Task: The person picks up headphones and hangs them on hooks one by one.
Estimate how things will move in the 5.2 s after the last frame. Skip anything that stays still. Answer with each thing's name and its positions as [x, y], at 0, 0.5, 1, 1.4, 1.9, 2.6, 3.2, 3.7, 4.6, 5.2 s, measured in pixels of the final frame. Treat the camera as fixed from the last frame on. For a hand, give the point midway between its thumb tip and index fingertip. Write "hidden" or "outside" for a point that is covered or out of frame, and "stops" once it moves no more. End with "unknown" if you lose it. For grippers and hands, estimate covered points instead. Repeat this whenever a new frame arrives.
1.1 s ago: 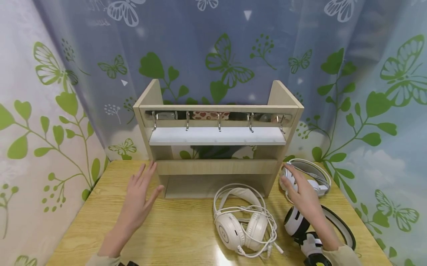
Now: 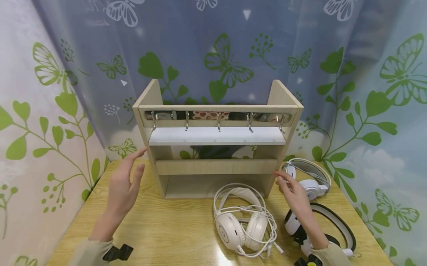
left hand: [149, 155] [142, 141] [138, 131] [139, 122] [147, 116] [152, 114] unknown
right hand: [273, 171] [264, 177] [260, 182] [260, 183] [260, 185] [258, 191] [257, 192] [257, 188] stops

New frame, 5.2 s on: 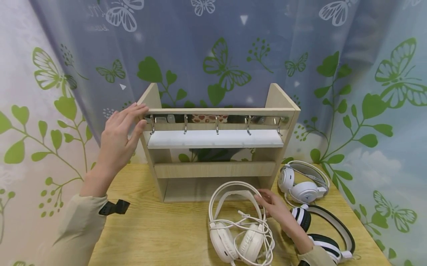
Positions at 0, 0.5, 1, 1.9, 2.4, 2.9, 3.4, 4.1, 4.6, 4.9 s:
cream-white headphones with tangled cable: [238, 224] [238, 224] [237, 225] [236, 219] [236, 217] [234, 215] [232, 211] [226, 205] [223, 202] [220, 201]
right hand: [253, 190] [253, 190] [252, 190] [252, 185] [253, 184] [252, 183] [251, 180] [248, 175] [244, 173] [242, 171]

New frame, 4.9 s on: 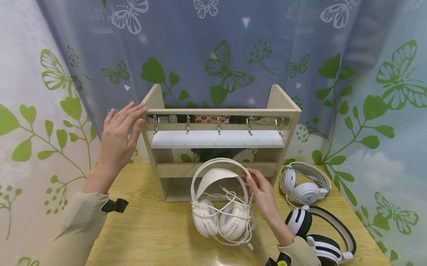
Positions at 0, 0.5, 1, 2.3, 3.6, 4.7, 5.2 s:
cream-white headphones with tangled cable: [222, 200] [217, 198] [214, 197] [203, 193] [190, 190] [180, 185] [176, 184]
right hand: [243, 171] [239, 169] [236, 168] [226, 163] [215, 158] [205, 154] [202, 152]

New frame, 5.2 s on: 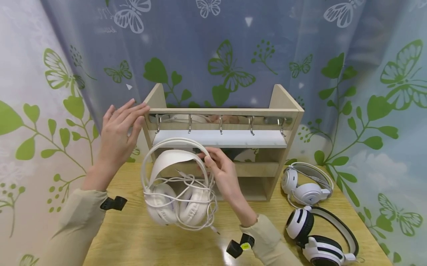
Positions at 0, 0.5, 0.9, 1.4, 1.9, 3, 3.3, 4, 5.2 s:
cream-white headphones with tangled cable: [177, 183] [174, 181] [170, 179] [167, 176] [164, 175] [162, 173] [161, 172] [163, 171] [165, 168]
right hand: [203, 152] [200, 150] [198, 147] [195, 145] [193, 144] [189, 144] [188, 145] [188, 146] [193, 148]

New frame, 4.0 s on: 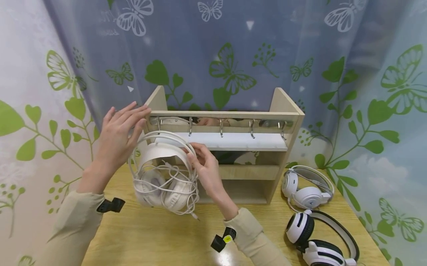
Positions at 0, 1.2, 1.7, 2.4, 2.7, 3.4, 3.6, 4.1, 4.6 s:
left hand: [152, 117] [152, 117] [153, 117] [163, 117] [166, 119] stops
right hand: [189, 148] [193, 150] [196, 154] [201, 155] [208, 155] [229, 157] [235, 157] [250, 161] [263, 163]

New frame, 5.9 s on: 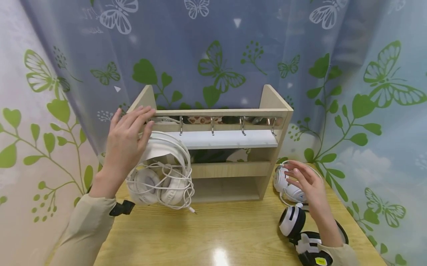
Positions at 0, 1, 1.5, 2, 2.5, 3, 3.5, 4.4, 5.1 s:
right hand: [287, 164] [303, 178] [314, 187] [326, 198] [327, 203] [329, 212] [333, 223] [333, 221] [331, 220]

